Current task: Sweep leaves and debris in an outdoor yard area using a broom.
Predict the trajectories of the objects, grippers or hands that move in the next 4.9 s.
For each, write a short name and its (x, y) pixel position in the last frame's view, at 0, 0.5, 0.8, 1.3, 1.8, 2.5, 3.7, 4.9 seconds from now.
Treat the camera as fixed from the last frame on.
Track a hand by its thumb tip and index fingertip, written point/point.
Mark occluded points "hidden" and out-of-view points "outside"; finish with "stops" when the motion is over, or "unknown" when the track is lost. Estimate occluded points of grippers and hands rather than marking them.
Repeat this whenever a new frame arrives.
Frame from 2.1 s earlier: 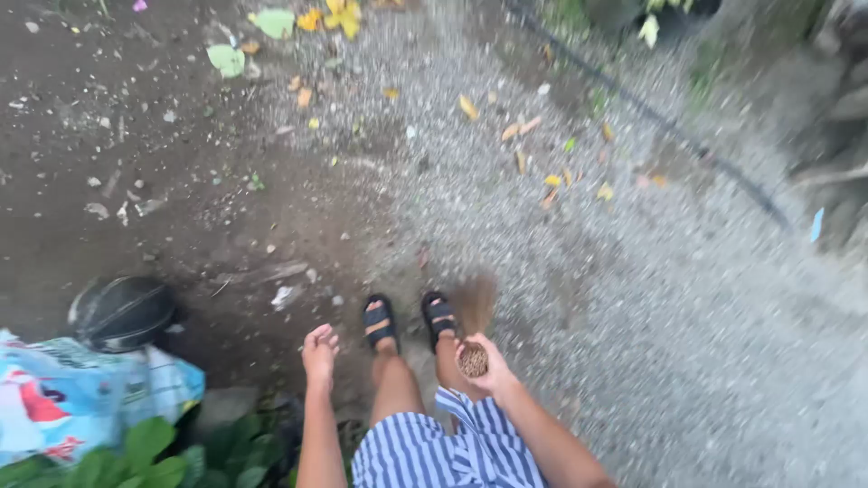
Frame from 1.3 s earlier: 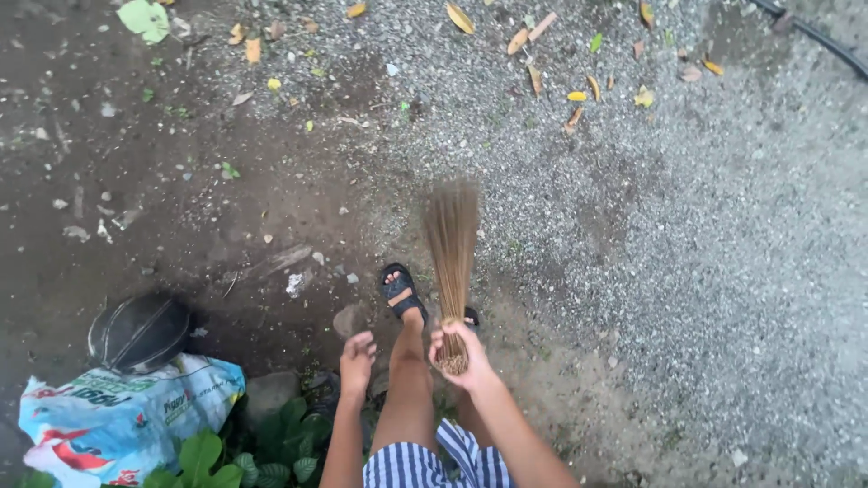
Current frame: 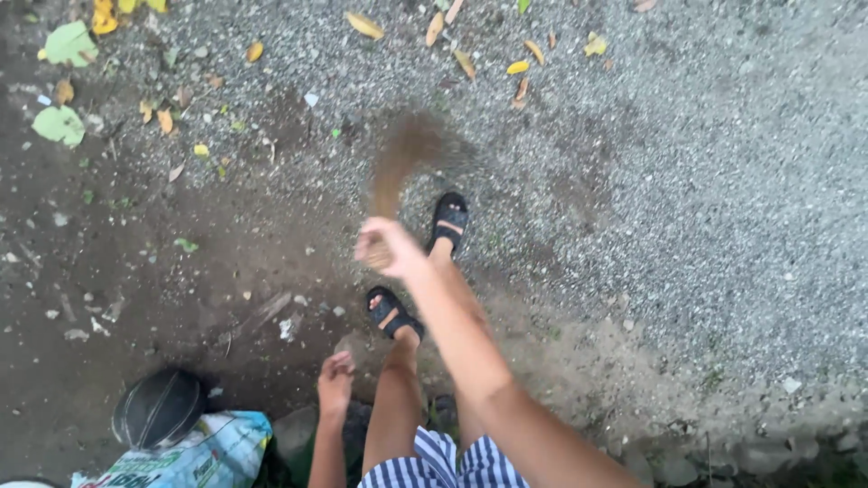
brown stick broom: (392, 187) (622, 124) (553, 87) (580, 37) outside (693, 14) outside outside
left hand: (343, 360)/(348, 351) (451, 246)/(456, 241) (426, 261)/(428, 249) (424, 218)/(426, 209) (371, 150)/(374, 140) (443, 115)/(445, 99) (587, 96)/(580, 90) (593, 58)/(592, 52)
right hand: (364, 226)/(368, 230) (598, 192)/(608, 178) (517, 144)/(515, 149) (594, 123)/(594, 127) (462, 52)/(454, 46) (666, 47)/(665, 60) outside outside

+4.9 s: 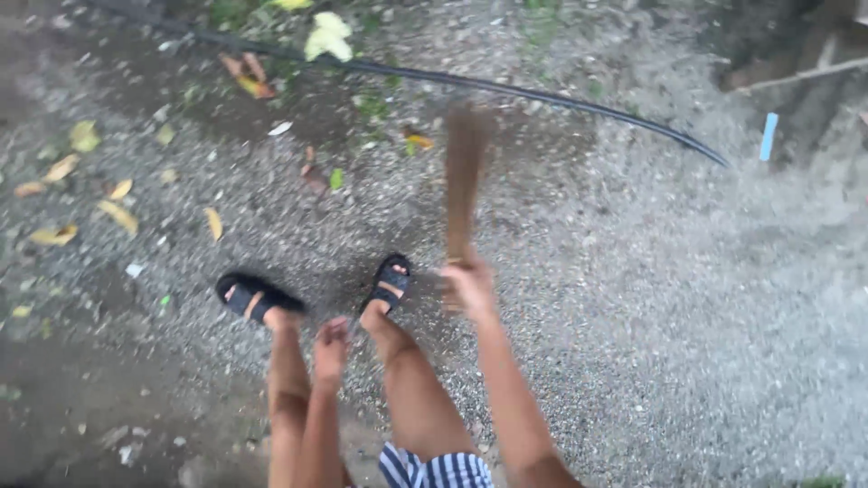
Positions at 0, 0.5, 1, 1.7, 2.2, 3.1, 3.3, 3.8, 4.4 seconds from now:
brown stick broom: (461, 201) (413, 236) (265, 276) (283, 269) (248, 248) (200, 303) (99, 358) outside outside
yellow and green fallen leaves: (75, 197) (75, 197) (75, 197) (75, 197) (75, 197) (75, 197) (75, 197) (75, 197) outside
left hand: (339, 325)/(343, 316) (288, 351)/(294, 340) (204, 383)/(205, 369) (174, 382)/(180, 369) (156, 395)/(161, 379) (149, 395)/(152, 378) (140, 397)/(145, 383) (109, 407)/(117, 391) (121, 377)/(122, 359)
right hand: (442, 270)/(447, 258) (433, 331)/(451, 292) (330, 376)/(345, 332) (345, 389)/(368, 335) (321, 367)/(332, 306) (200, 409)/(209, 409) (97, 363)/(100, 373) (23, 393)/(33, 389) outside

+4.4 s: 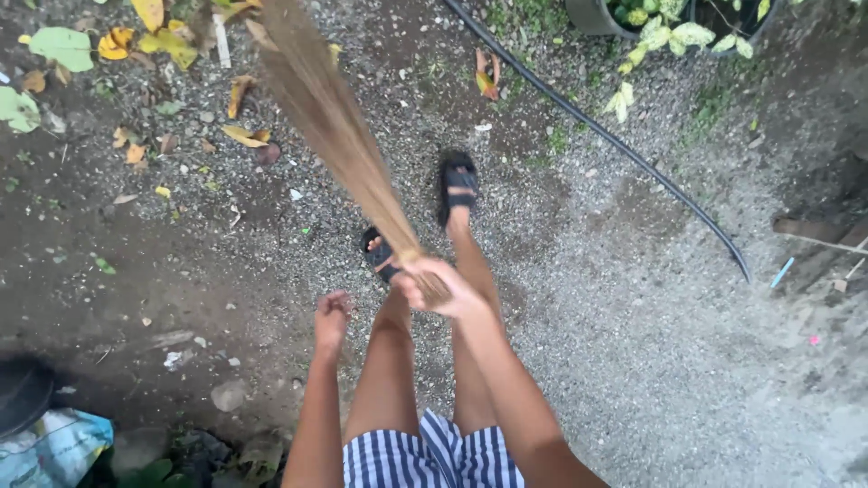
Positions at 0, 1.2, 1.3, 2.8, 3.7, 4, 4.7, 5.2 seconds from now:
brown stick broom: (350, 156) (570, 64) (570, 36) (343, 222) (213, 321) (190, 239) (44, 331) (26, 277)
yellow and green fallen leaves: (163, 52) (165, 3) (165, 3) (165, 3) (165, 3) (165, 3) (165, 3) (79, 33)
left hand: (340, 305)/(344, 289) (412, 183)/(418, 175) (413, 197)/(418, 189) (422, 267)/(413, 254) (392, 286)/(376, 277) (336, 335)/(323, 327) (240, 367)/(234, 361) (218, 358)/(217, 346)
right hand: (411, 264)/(399, 264) (596, 132)/(589, 119) (642, 131)/(630, 96) (411, 239)/(425, 251) (278, 304)/(276, 301) (265, 265)/(278, 264) (95, 363)/(103, 345) (70, 297)/(84, 286)

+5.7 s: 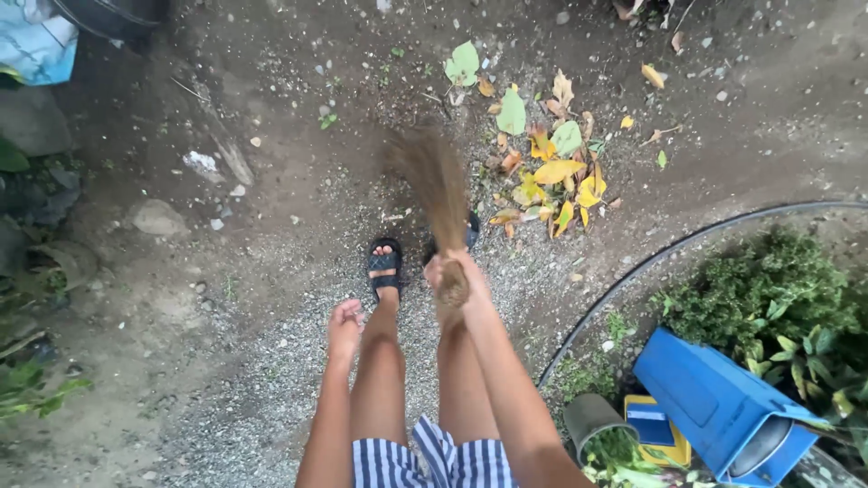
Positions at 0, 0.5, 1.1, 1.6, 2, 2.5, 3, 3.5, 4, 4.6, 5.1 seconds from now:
brown stick broom: (443, 217) (480, 98) (563, 105) (635, 110) (691, 76) (697, 59) (729, 51) (825, 18) (863, 34) (855, 115) (726, 258)
yellow and green fallen leaves: (548, 163) (554, 154) (563, 157) (567, 167) (571, 177) (571, 177) (571, 177) (571, 177) (571, 177) (627, 180) (661, 166)
left hand: (353, 316)/(357, 300) (414, 296)/(413, 282) (412, 285)/(409, 264) (438, 267)/(440, 254) (444, 254)/(450, 244) (446, 231)/(452, 218) (493, 122)/(503, 113) (514, 95)/(524, 91) (534, 73)/(541, 76) (561, 83)/(564, 88) (557, 96)/(566, 101)
right hand: (442, 256)/(436, 256) (487, 144)/(476, 147) (561, 132)/(549, 136) (631, 144)/(613, 142) (690, 111)/(664, 102) (684, 87)/(661, 85) (714, 60)/(697, 64) (812, 41)/(776, 37) (865, 37)/(831, 38) (841, 133)/(822, 117) (716, 297)/(691, 288)

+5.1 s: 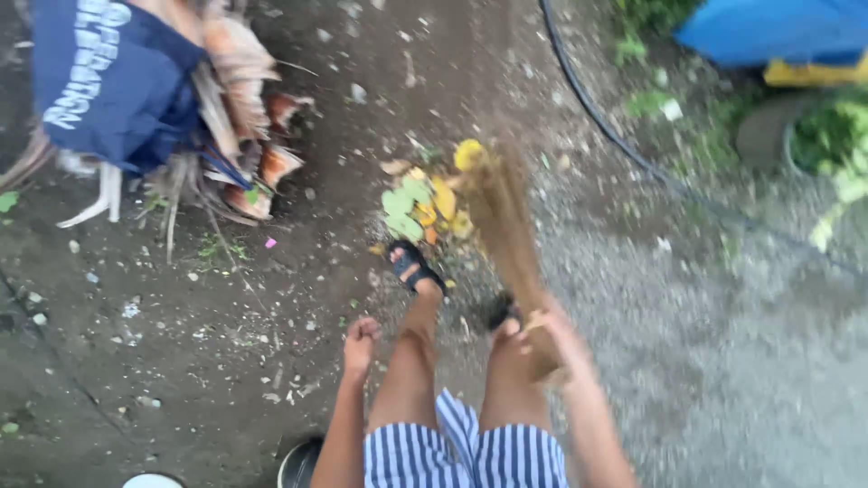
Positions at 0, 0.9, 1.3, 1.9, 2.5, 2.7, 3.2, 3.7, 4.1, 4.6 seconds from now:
brown stick broom: (513, 251) (638, 304) (586, 341) (723, 468) outside outside outside outside outside outside
yellow and green fallen leaves: (434, 197) (489, 229) (503, 256) (426, 176) (426, 176) (426, 176) hidden hidden hidden hidden
left hand: (366, 327)/(371, 313) (520, 366)/(524, 348) (508, 395)/(509, 377) (577, 390)/(579, 380) (736, 380)/(742, 375) (861, 398)/(861, 391) outside outside outside outside
right hand: (538, 312)/(536, 288) (631, 342)/(642, 323) (626, 387)/(611, 361) (735, 487)/(700, 473) outside outside outside outside outside outside

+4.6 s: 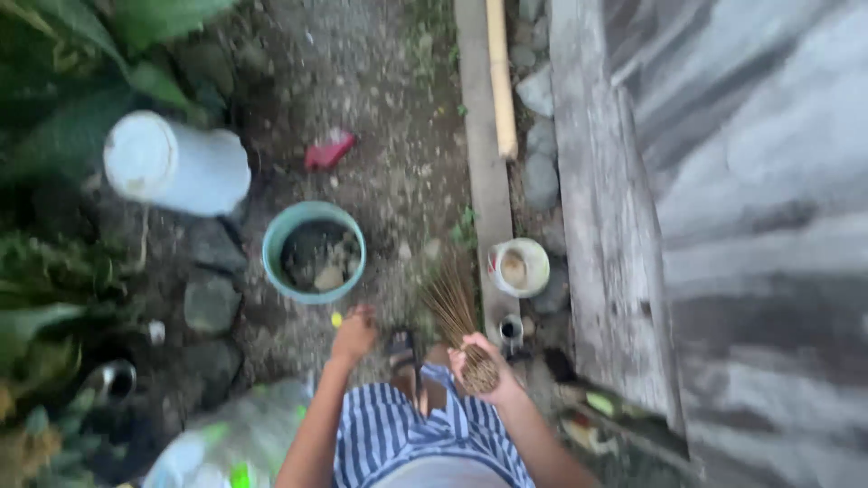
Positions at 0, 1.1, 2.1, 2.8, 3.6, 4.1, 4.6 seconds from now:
brown stick broom: (461, 325) outside outside outside outside outside outside
left hand: (370, 320)/(372, 309) outside outside outside outside outside outside
right hand: (471, 341)/(452, 354) outside outside outside outside outside outside

